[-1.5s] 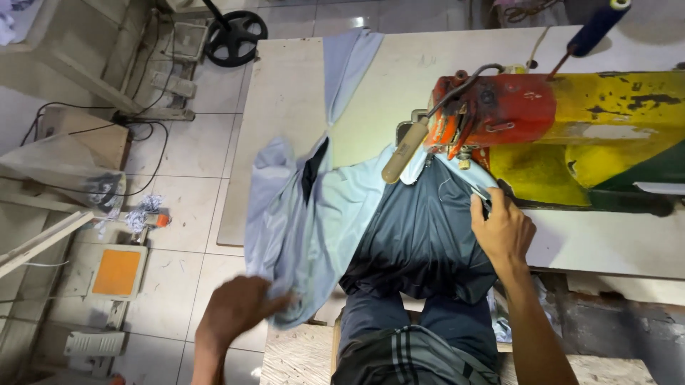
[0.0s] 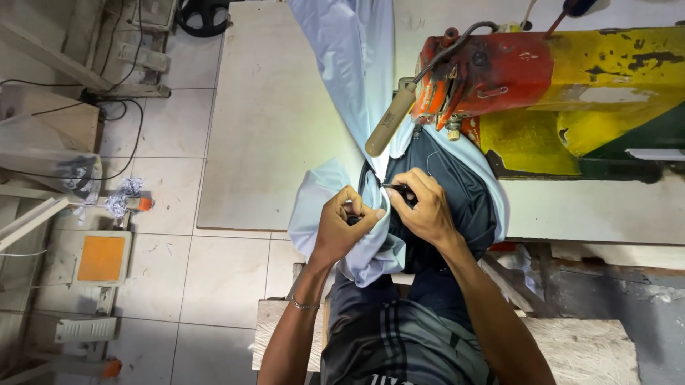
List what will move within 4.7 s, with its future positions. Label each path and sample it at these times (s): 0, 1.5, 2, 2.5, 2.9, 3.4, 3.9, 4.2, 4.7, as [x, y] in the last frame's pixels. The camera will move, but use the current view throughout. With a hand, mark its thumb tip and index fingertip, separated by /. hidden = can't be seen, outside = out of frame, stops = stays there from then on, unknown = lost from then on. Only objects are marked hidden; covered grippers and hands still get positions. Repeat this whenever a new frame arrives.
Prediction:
light blue garment: [348, 203] hidden [315, 324] [325, 307] stops
dark gray garment with light blue panels: [449, 198] [449, 198] [449, 198] [424, 195] [432, 183] [410, 187] [424, 178] [426, 174] [437, 167]
black thread snips: [400, 191] [511, 151] [510, 148] [528, 149] stops
right hand: [388, 189]/[393, 186] [503, 150]/[512, 134] [505, 157]/[511, 144] [478, 170]/[487, 165] [447, 164]/[437, 153] [412, 193]/[406, 172] [423, 181]/[420, 163] [415, 187]/[415, 160] [424, 204]/[430, 156]

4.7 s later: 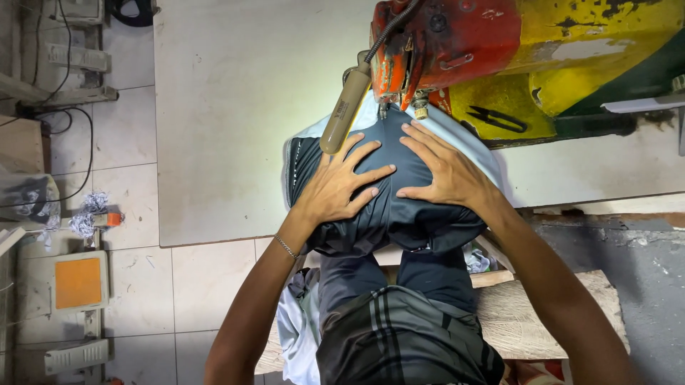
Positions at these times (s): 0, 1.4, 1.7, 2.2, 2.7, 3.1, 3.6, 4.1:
dark gray garment with light blue panels: [391, 184] [386, 175] [391, 173] [390, 171] [389, 168] [383, 160] [378, 156] [389, 154]
left hand: [375, 190]/[392, 170] [370, 172]/[387, 142] [383, 182]/[392, 153] [392, 202]/[390, 162] [390, 201]/[391, 162] [383, 181]/[387, 140] [366, 173]/[369, 173] [371, 235]/[376, 211]
right hand: [397, 195]/[398, 142] [399, 144]/[409, 115] [400, 164]/[391, 145] [394, 196]/[392, 154] [393, 196]/[397, 145] [391, 173]/[397, 121] [405, 164]/[409, 130] [429, 234]/[436, 223]

